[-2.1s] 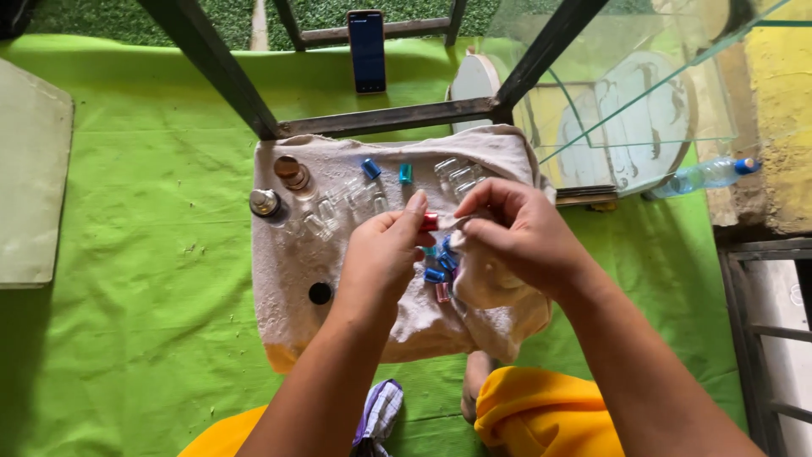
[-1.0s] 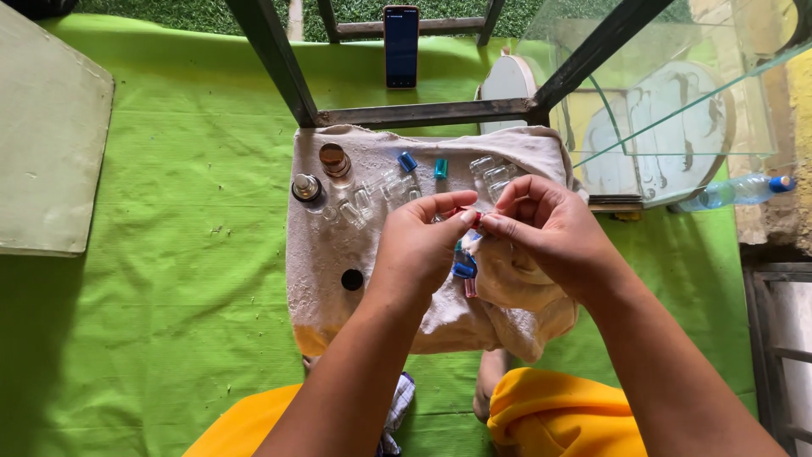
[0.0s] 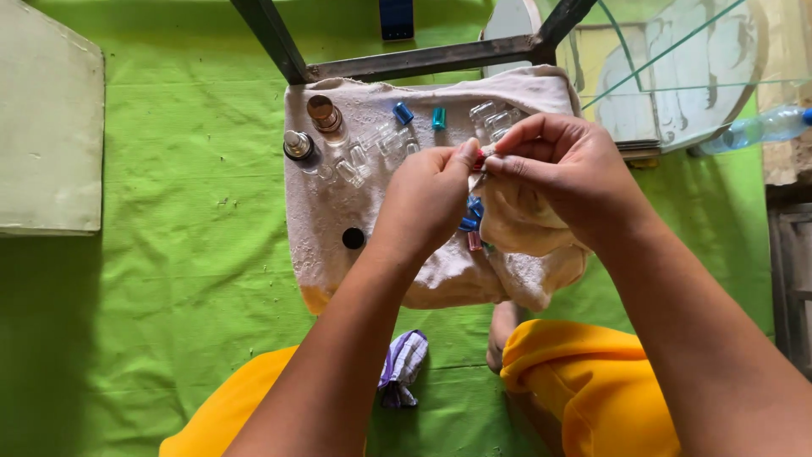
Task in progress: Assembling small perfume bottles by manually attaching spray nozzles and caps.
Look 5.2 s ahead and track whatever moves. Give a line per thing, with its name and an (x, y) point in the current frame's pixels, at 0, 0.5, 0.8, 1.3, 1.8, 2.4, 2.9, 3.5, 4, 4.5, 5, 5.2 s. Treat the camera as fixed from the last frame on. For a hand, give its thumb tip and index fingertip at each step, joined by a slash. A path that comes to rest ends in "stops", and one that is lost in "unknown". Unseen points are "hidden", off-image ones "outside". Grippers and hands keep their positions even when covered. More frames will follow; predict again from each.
red metallic bottle cap: (478, 159) (473, 141) (467, 153) (461, 154) (457, 142) (461, 152) (464, 152) (477, 157) (505, 159) (484, 167) (486, 150) (477, 153)
off-white towel cloth: (520, 222) (513, 209) (507, 209) (500, 210) (500, 209) (502, 214) (497, 215) (521, 218) (534, 214) (534, 220) (530, 210) (533, 209)
left hand: (470, 149)/(485, 174) (464, 132)/(462, 124) (465, 130)/(460, 171) (456, 122)/(462, 183) (464, 150)/(458, 132) (460, 123)/(457, 182) (460, 118)/(471, 187) (500, 163)/(482, 169) (517, 169)/(506, 178) (476, 130)/(480, 187) (484, 122)/(481, 181) (467, 123)/(476, 188)
right hand: (483, 164)/(490, 145) (481, 152)/(490, 130) (474, 162)/(484, 139) (471, 158)/(473, 146) (472, 148)/(473, 140) (475, 157)/(463, 142) (461, 166)/(463, 142) (503, 164)/(494, 159) (520, 164)/(531, 154) (507, 164)/(513, 158) (483, 166)/(477, 168) (490, 140)/(482, 143)

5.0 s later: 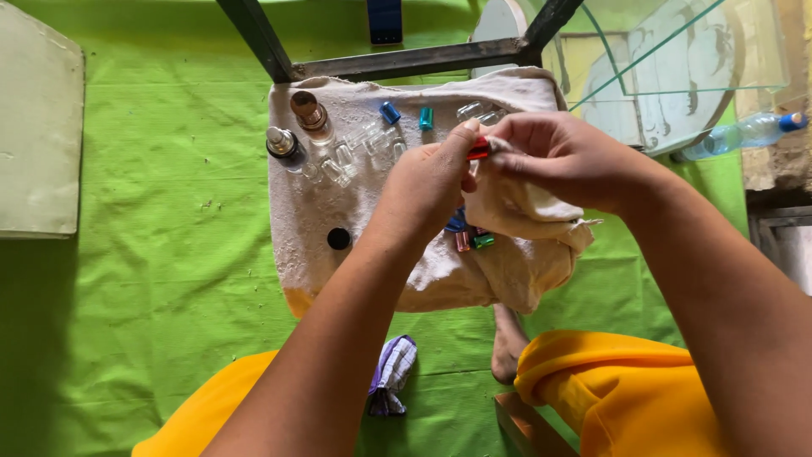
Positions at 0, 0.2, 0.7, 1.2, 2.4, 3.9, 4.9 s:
red metallic bottle cap: (478, 149) (469, 152) (470, 146) (472, 140) (462, 138) (471, 140) (463, 133)
left hand: (476, 120)/(473, 180) (459, 121)/(468, 187) (465, 134)/(458, 158) (467, 125)/(480, 166) (465, 146)/(462, 130) (463, 121)/(470, 156) (470, 135)/(472, 134)
right hand: (475, 165)/(469, 167) (482, 138)/(474, 142) (481, 134)/(472, 152) (481, 133)/(477, 134) (479, 131)/(473, 134) (475, 142)/(479, 129) (483, 130)/(486, 123)

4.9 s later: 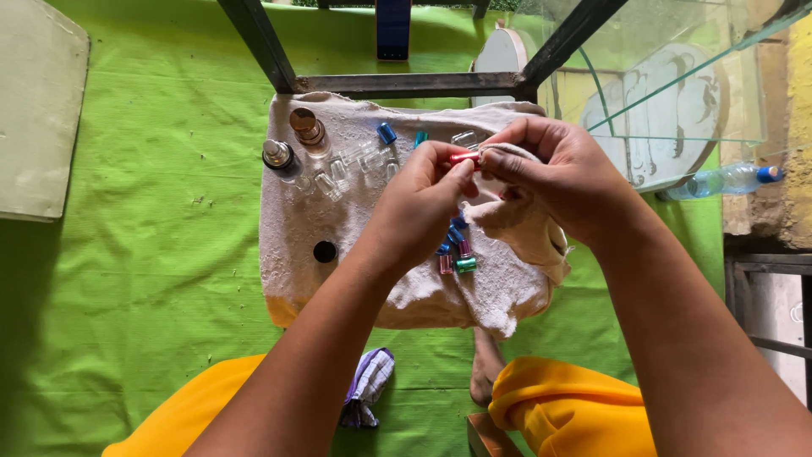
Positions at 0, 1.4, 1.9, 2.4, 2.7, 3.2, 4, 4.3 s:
left hand: (469, 161)/(471, 160) (453, 146)/(464, 193) (438, 135)/(456, 180) (450, 143)/(463, 175) (440, 142)/(459, 180) (452, 141)/(453, 162) (461, 156)/(463, 177) (470, 156)/(464, 163)

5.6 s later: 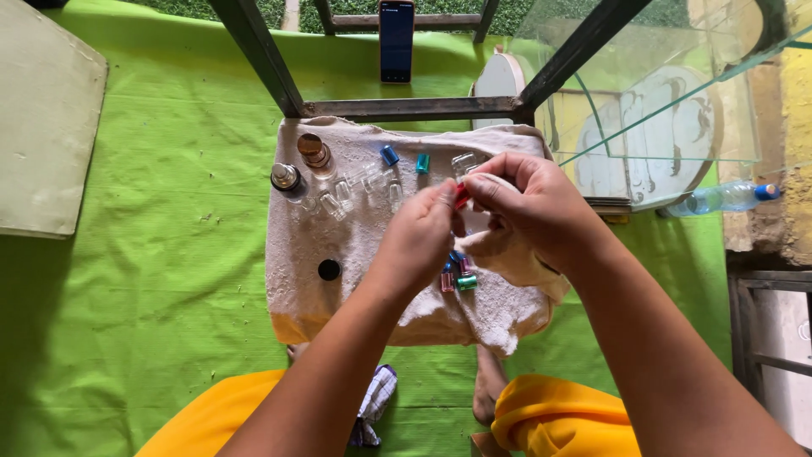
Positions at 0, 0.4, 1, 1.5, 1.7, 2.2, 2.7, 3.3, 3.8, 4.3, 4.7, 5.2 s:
red metallic bottle cap: (461, 194) (450, 200) (453, 269) (470, 268) (450, 256) (443, 235) (440, 234) (440, 262) (442, 254) (433, 264) (433, 256) (436, 254)
off-white towel cloth: (510, 256) (514, 248) (501, 323) (483, 253) (471, 273) (473, 267) (474, 281) (471, 283) (464, 284) (466, 279) stops
left hand: (450, 178)/(465, 210) (436, 161)/(454, 217) (449, 251)/(458, 303) (455, 238)/(478, 274) (444, 243)/(449, 264) (437, 232)/(452, 233) (438, 235)/(442, 219) (430, 245)/(443, 299) (438, 237)/(439, 283) (426, 236)/(433, 285) (428, 237)/(435, 273) (430, 233)/(430, 276)
right hand: (467, 180)/(469, 179) (461, 209)/(462, 190) (472, 288)/(462, 270) (471, 246)/(470, 253) (460, 255)/(454, 248) (468, 246)/(451, 238) (459, 252)/(456, 246) (456, 264)/(456, 266) (455, 258)/(455, 253) (444, 265)/(447, 261) (441, 263)/(445, 260) (444, 259)/(448, 257)

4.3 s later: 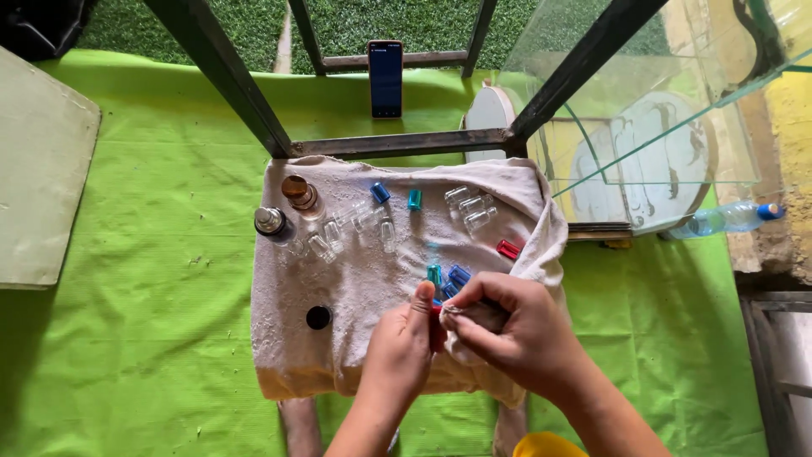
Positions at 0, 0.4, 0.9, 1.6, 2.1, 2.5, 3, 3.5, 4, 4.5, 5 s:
red metallic bottle cap: (435, 314) (434, 304) (437, 303) (446, 291) (441, 306) (435, 306) (432, 294) (427, 300) (437, 290) (436, 298) (446, 291)
small clear glass bottle: hidden hidden hidden hidden hidden hidden (425, 328) (419, 327) (425, 330) (421, 322) (417, 313)
left hand: (426, 283)/(436, 337) (428, 284)/(437, 323) (430, 281)/(432, 327) (437, 284)/(445, 308) (419, 283)/(441, 326) (419, 278)/(440, 331) (414, 280)/(440, 287) (409, 280)/(441, 306) (422, 286)/(448, 294) (429, 286)/(440, 312) (430, 287)/(457, 285)
right hand: (447, 318)/(450, 313) (444, 316)/(448, 312) (447, 310)/(451, 308) (461, 290)/(465, 292) (458, 301)/(464, 303) (453, 304)/(458, 305) (454, 302)/(456, 298) (455, 303)/(453, 298) (466, 300)/(463, 293) (446, 315)/(453, 293) (465, 293)/(462, 286)

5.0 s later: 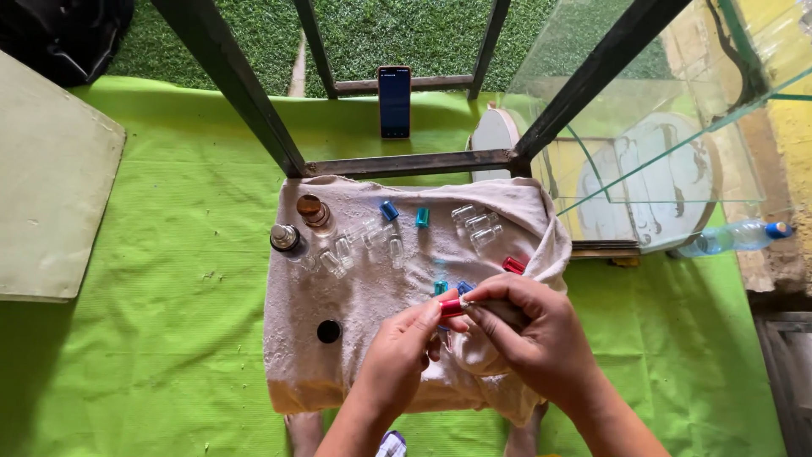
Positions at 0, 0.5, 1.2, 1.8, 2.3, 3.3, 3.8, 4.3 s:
red metallic bottle cap: (450, 307) (457, 305) (454, 303) (451, 313) (448, 312) (420, 303) (449, 311) (477, 326)
off-white towel cloth: (480, 345) (483, 341) (485, 343) (485, 344) (483, 343) (515, 317) (434, 294) (434, 294)
small clear glass bottle: (422, 329) (418, 320) (415, 316) hidden hidden (413, 335) (423, 321) (433, 307)
left hand: (435, 303)/(462, 302) (449, 312)/(454, 303) (443, 309)/(428, 267) (441, 307)/(443, 288) (446, 307)/(454, 308) (407, 286)/(429, 318) (435, 293)/(456, 316) (433, 304)/(425, 275)
right hand: (468, 309)/(465, 302) (472, 307)/(468, 299) (471, 308)/(469, 298) (466, 316)/(466, 305) (464, 318)/(465, 309) (543, 288)/(523, 259) (453, 329)/(446, 300) (482, 345)/(479, 332)

